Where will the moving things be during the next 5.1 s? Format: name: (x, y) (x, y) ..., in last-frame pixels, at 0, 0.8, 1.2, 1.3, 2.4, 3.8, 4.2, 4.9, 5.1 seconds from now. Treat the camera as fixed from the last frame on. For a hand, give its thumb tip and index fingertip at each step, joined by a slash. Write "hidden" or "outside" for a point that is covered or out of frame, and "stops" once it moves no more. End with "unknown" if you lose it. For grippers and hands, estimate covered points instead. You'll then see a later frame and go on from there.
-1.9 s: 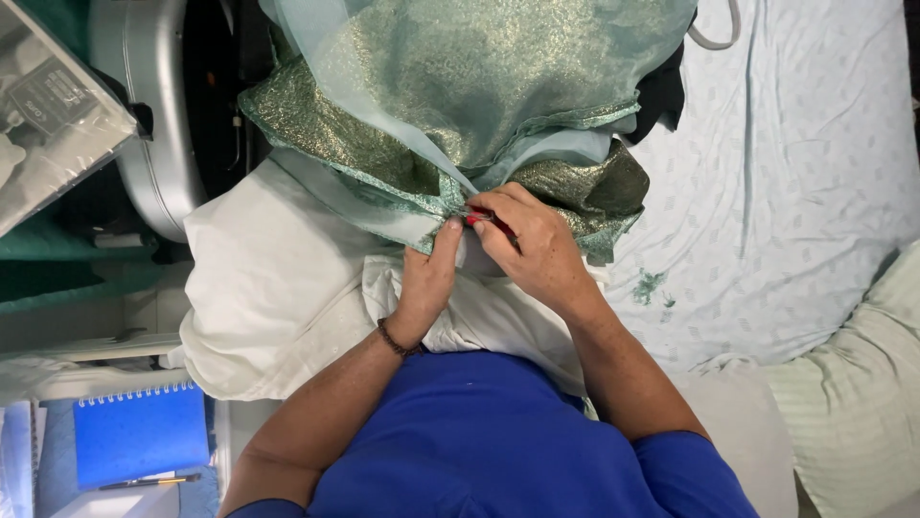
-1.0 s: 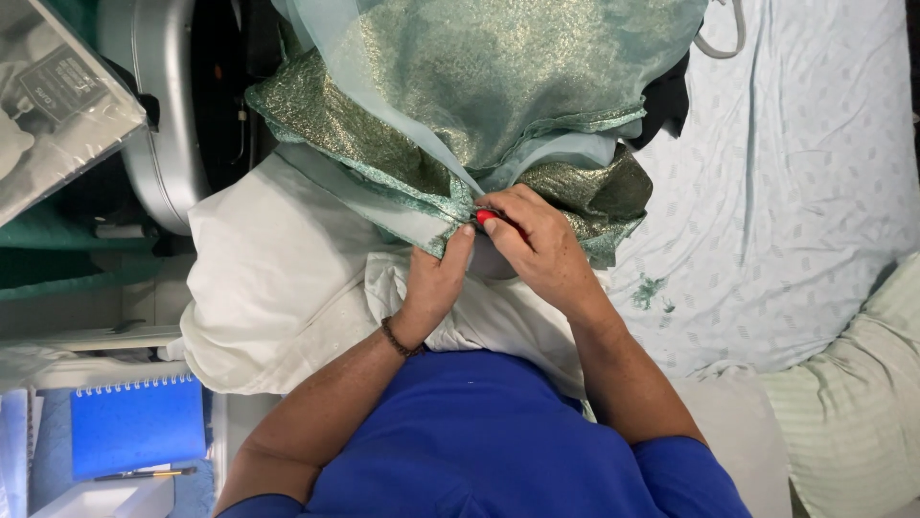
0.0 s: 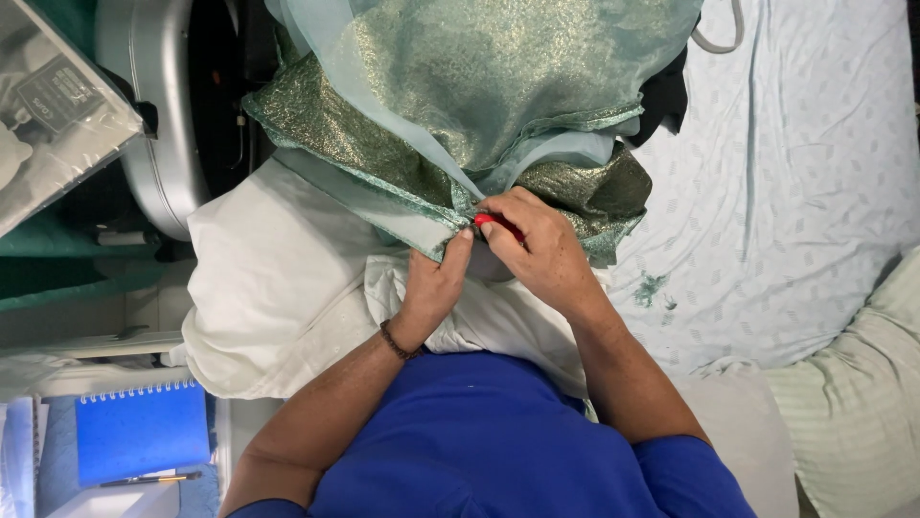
shimmery green and gold garment: (463, 115) (465, 114) (464, 114) (464, 114) (464, 115) (469, 133) (479, 135) (470, 129) (474, 127)
red thread snips: (484, 220) (484, 221) (488, 223) (489, 224) (484, 222) (727, 282) (723, 332) (554, 263) (554, 272)
left hand: (484, 222)/(475, 220) (475, 229)/(470, 223) (478, 225)/(471, 219) (478, 225)/(470, 219) (476, 232)/(471, 219) (455, 259)/(473, 245) (473, 260)/(481, 253) (466, 221)/(460, 211) (465, 217)/(470, 210)
right hand: (485, 222)/(478, 208) (483, 221)/(476, 210) (486, 226)/(479, 210) (486, 226)/(480, 209) (481, 223)/(475, 206) (732, 289)/(725, 276) (707, 333)/(717, 344) (521, 267)/(539, 235) (536, 256)/(538, 251)

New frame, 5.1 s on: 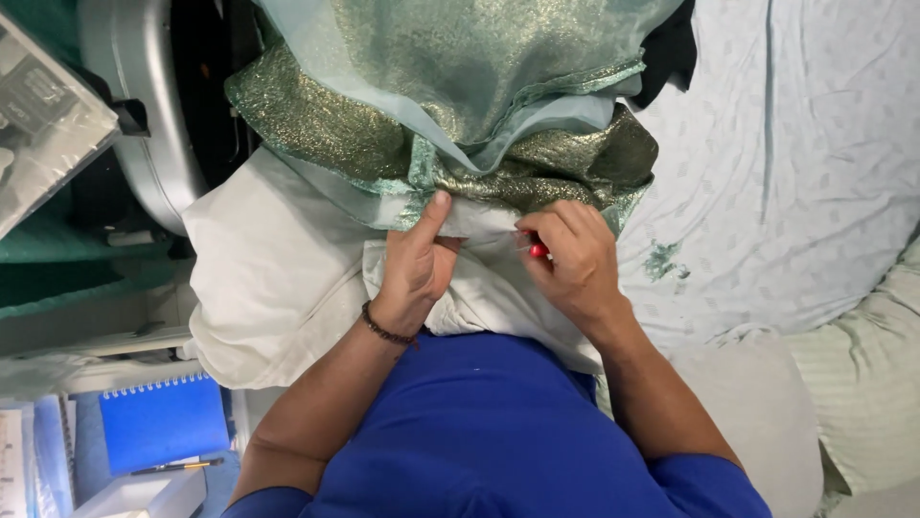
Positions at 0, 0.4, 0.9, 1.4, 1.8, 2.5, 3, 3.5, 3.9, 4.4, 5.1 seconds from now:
red thread snips: (538, 249) (533, 265) (528, 226) (521, 231) (518, 226) (515, 222) (511, 224) (504, 225) stops
left hand: (448, 196)/(453, 189) (473, 224)/(465, 208) (481, 219)/(466, 199) (480, 211)/(477, 206) (492, 223)/(474, 207) (487, 233)/(470, 214) (487, 228)/(470, 211) (490, 222)/(473, 206) (490, 221)/(474, 204) (493, 225)/(475, 212) (497, 223)/(483, 211)
right hand: (519, 233)/(520, 228) (503, 253)/(506, 246) (497, 230)/(509, 196) (516, 236)/(514, 199) (510, 232)/(511, 201) (509, 229)/(507, 204) (505, 231)/(503, 205) (501, 231)/(499, 203) stops

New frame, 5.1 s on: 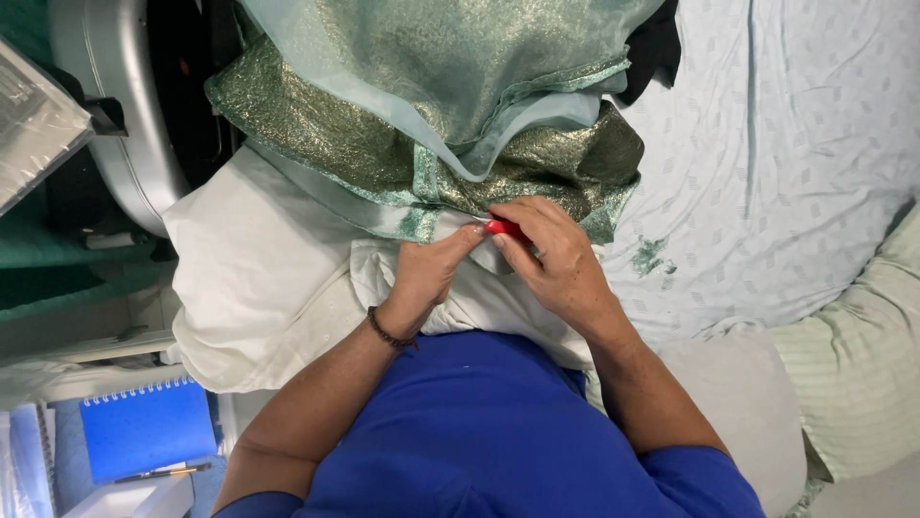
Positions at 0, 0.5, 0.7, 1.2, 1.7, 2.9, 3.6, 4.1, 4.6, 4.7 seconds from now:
shimmery green and gold garment: (436, 108) (438, 109) (438, 109) (436, 109) (435, 107) (440, 104) (455, 102) stops
red thread snips: (497, 226) (495, 226) (494, 227) (492, 229) (497, 237) (610, 248) (540, 260) (550, 221) stops
left hand: (494, 224)/(480, 212) (487, 230)/(489, 222) (481, 228)/(486, 223) (484, 231)/(480, 224) (480, 233)/(467, 222) (466, 228)/(456, 209) (490, 220)/(484, 202) (503, 219)/(496, 195) (510, 220)/(504, 198) (512, 220)/(504, 200)
right hand: (495, 235)/(491, 206) (493, 234)/(488, 207) (492, 234)/(487, 208) (492, 236)/(484, 212) (494, 244)/(486, 212) (580, 253)/(592, 215) (514, 256)/(523, 227) (543, 224)/(553, 191) (537, 218)/(548, 190) (537, 218)/(549, 191)

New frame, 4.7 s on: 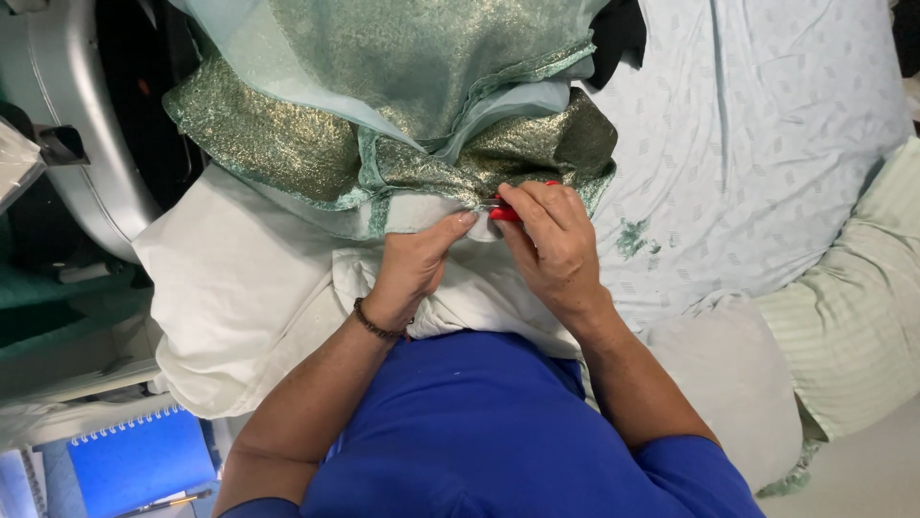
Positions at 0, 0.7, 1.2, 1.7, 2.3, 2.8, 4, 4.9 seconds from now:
red thread snips: (505, 211) (501, 211) (497, 210) (491, 209) (487, 207) (486, 206) (480, 205) (490, 232)
left hand: (474, 217)/(466, 196) (475, 218)/(464, 199) (478, 221)/(466, 202) (476, 214)/(472, 208) (474, 214)/(471, 205) (470, 209)/(472, 211) (464, 219)/(466, 209) (451, 203)/(451, 223)
right hand: (495, 213)/(502, 185) (494, 213)/(499, 188) (490, 210)/(493, 185) (487, 211)/(489, 186) (486, 207)/(483, 185) (485, 207)/(483, 185) (481, 204)/(477, 185) (473, 218)/(462, 195)

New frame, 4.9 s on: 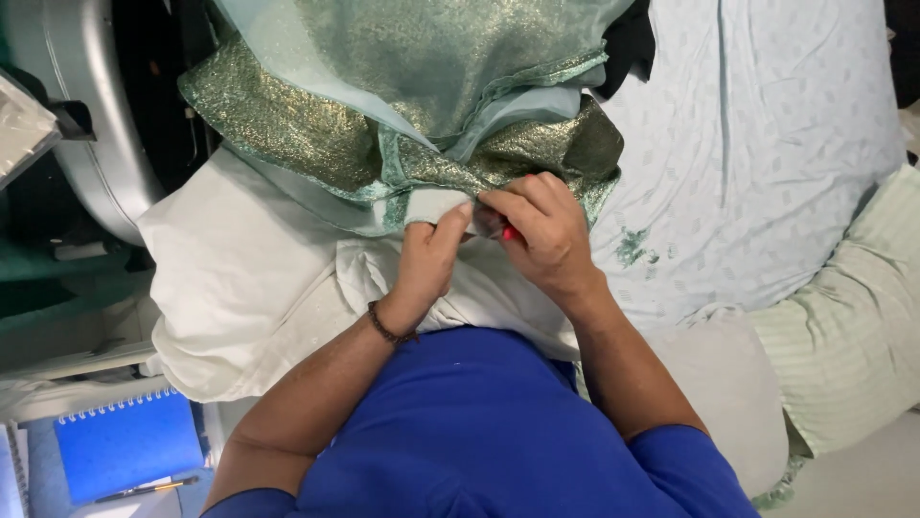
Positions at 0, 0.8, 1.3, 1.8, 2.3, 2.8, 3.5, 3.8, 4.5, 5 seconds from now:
shimmery green and gold garment: (413, 96) (417, 92) (426, 96) (428, 99) (427, 99) (426, 99) (424, 98) (427, 100) (413, 90) (436, 102)
red thread snips: (509, 232) (667, 257) (538, 214) (527, 213) (525, 211) (523, 210) (543, 223) (545, 242) (670, 262) (552, 252)
left hand: (468, 201)/(467, 222) (484, 209)/(467, 189) (495, 216)/(482, 193) (501, 216)/(494, 198) (500, 215)/(494, 196) (501, 213)/(495, 199) (491, 217)/(486, 205) (495, 229)/(493, 212) (456, 213)/(447, 198) (454, 208)/(451, 199)
right hand: (494, 217)/(483, 194) (659, 261)/(674, 239) (527, 217)/(538, 185) (521, 213)/(526, 186) (521, 211)/(522, 189) (520, 209)/(520, 187) (531, 216)/(533, 186) (505, 229)/(497, 201) (655, 260)/(664, 264) (531, 232)/(531, 227)

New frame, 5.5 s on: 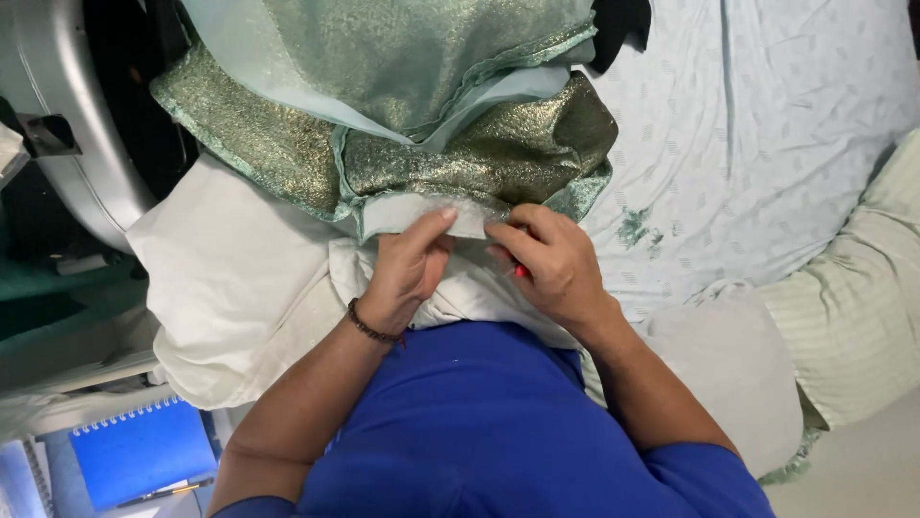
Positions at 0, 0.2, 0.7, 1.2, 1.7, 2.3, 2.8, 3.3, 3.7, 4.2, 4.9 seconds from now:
red thread snips: (520, 269) (529, 258) (517, 248) (537, 214) (526, 218) (514, 222) (539, 223) (517, 226) (549, 211) (536, 211) (535, 212)
left hand: (461, 212)/(451, 197) (465, 220)/(457, 214) (476, 224)/(469, 202) (480, 212)/(472, 191) (481, 205)/(470, 187) (467, 206)/(457, 186) (437, 183)/(431, 169) (494, 211)/(488, 185) (486, 215)/(485, 194) (491, 209)/(482, 188) (487, 204)/(480, 185)
right hand: (489, 243)/(491, 231) (497, 229)/(500, 220) (489, 211)/(485, 201) (527, 224)/(528, 184) (519, 225)/(528, 187) (487, 225)/(500, 185) (529, 229)/(541, 208) (496, 203)/(497, 191) (540, 218)/(543, 175) (527, 215)/(537, 181) (527, 214)/(535, 183)

